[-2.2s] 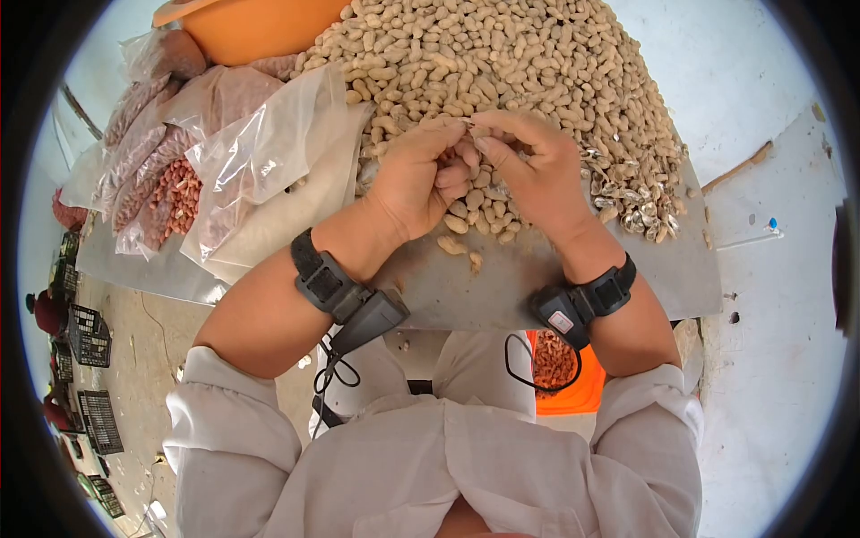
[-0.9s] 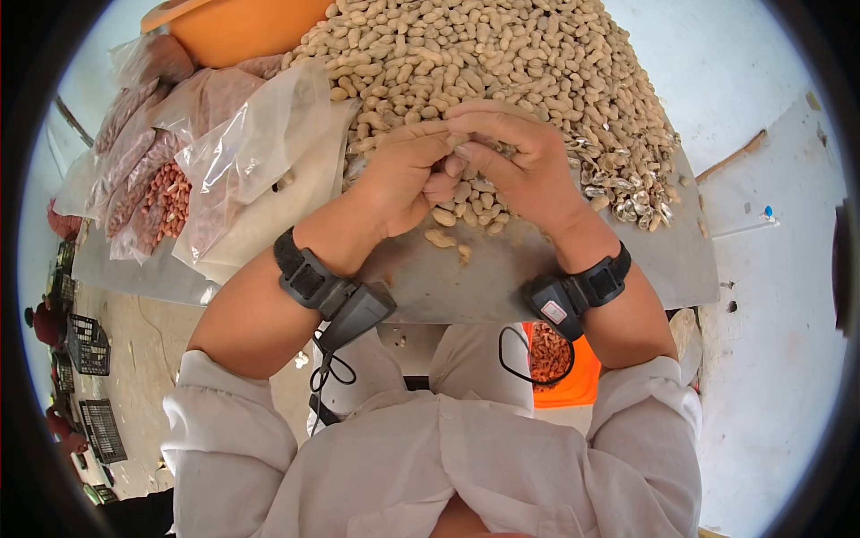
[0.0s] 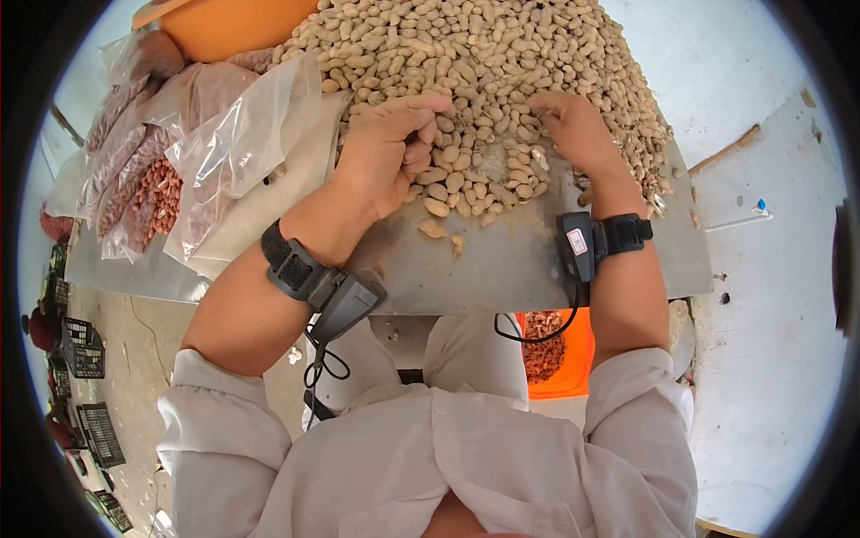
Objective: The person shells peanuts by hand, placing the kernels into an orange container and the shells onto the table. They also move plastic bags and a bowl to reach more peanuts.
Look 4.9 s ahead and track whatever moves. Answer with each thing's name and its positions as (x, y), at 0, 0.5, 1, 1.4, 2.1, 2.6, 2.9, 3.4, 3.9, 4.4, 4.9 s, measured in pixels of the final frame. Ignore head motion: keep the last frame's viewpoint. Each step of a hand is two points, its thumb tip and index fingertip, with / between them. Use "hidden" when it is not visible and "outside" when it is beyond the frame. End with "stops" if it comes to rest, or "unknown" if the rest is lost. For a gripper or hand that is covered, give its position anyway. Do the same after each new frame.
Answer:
peanut pod: hidden (529, 119) (482, 99) (463, 108) (452, 116) (453, 104) (441, 118) hidden hidden hidden hidden
left hand: (425, 113)/(447, 105) (419, 107)/(437, 101) (451, 114)/(458, 104) (455, 111)/(461, 110) (446, 120)/(449, 122) (435, 104)/(451, 111) (428, 103)/(443, 116) (421, 100)/(444, 100) (415, 95)/(438, 96) (414, 91)/(436, 96) (456, 119)/(461, 104)
right hand: (546, 118)/(534, 105) (538, 128)/(527, 113) (500, 100)/(493, 91) (476, 113)/(473, 102) (460, 128)/(460, 130) (467, 107)/(453, 114) (459, 120)/(448, 107) (626, 87)/(621, 66) (518, 118)/(508, 103) (476, 120)/(466, 94) (488, 95)/(482, 88)

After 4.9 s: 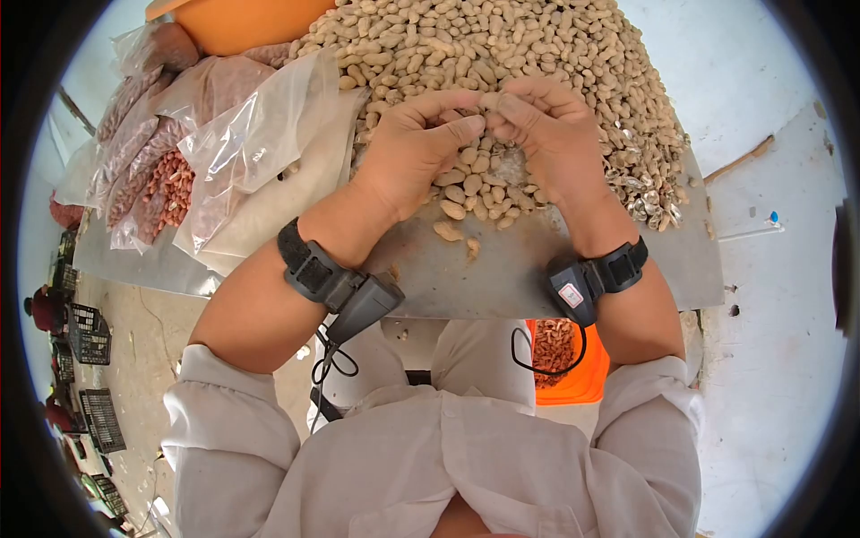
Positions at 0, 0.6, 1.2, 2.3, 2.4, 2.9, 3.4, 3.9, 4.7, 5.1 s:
peanut pod: (490, 102) (473, 117) (482, 107) (646, 94) hidden hidden hidden hidden hidden hidden
peanut pod: hidden hidden hidden hidden hidden (467, 151) (487, 121) (483, 134) (480, 111) (472, 124)
handful of red peanut kernels: hidden hidden hidden (420, 131) (421, 129) (423, 130) hidden hidden hidden (447, 149)
left hand: (476, 120)/(482, 106) (474, 116)/(479, 114) (470, 118)/(478, 113) (431, 102)/(452, 98) (430, 98)/(450, 95) (435, 93)/(451, 94) (487, 126)/(492, 117) (488, 135)/(498, 146) (467, 105)/(491, 112) (463, 132)/(478, 135)
right hand: (510, 98)/(504, 90) (487, 128)/(486, 124) (499, 105)/(487, 112) (632, 83)/(638, 71) (622, 85)/(624, 65) (481, 154)/(466, 139) (503, 116)/(475, 102) (474, 142)/(463, 124) (489, 124)/(483, 96) (486, 132)/(468, 97)

